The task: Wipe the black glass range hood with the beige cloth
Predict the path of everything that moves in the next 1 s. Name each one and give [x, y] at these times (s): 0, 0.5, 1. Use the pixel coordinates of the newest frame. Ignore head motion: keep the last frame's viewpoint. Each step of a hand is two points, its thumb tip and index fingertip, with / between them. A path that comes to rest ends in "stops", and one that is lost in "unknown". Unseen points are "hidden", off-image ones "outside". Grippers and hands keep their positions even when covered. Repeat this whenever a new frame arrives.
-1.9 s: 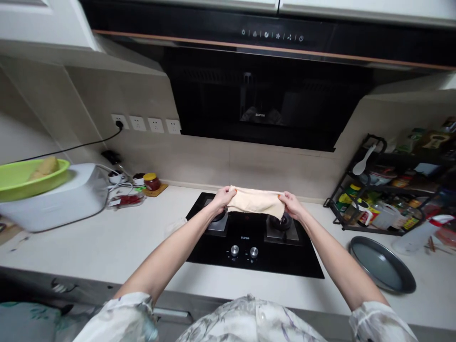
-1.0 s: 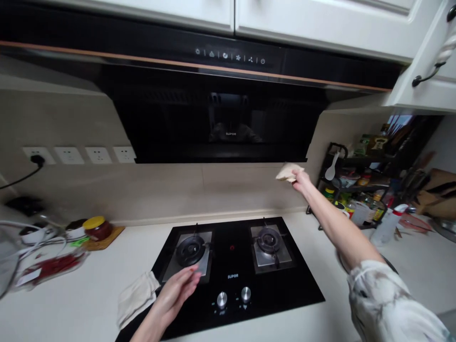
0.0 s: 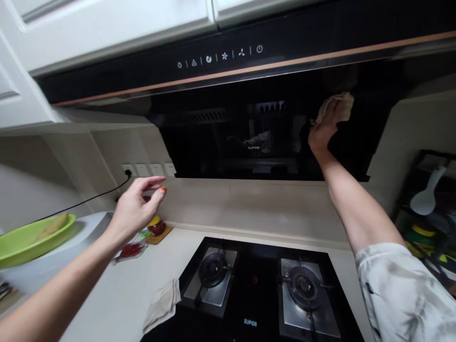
beige cleaning cloth: [336, 107] [305, 124] [360, 123]
left hand: [166, 190]/[166, 182] [202, 258]/[204, 255] [206, 262]/[208, 260]
right hand: [318, 125]/[333, 102] [293, 137]/[294, 119] [342, 129]/[357, 115]

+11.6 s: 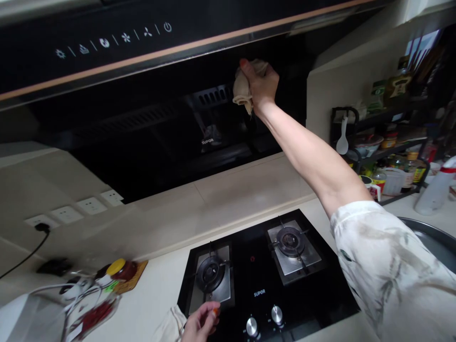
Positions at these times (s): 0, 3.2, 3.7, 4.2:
beige cleaning cloth: [247, 85] [320, 40] [194, 91] [346, 41]
right hand: [242, 62]/[248, 67] [328, 23]/[330, 26] [183, 65]/[203, 80] [361, 32]/[363, 24]

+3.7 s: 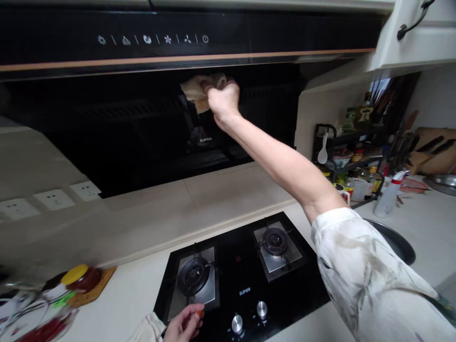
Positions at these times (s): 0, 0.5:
beige cleaning cloth: [201, 91] [330, 73]
right hand: [195, 67]/[211, 83] [340, 69]/[342, 64]

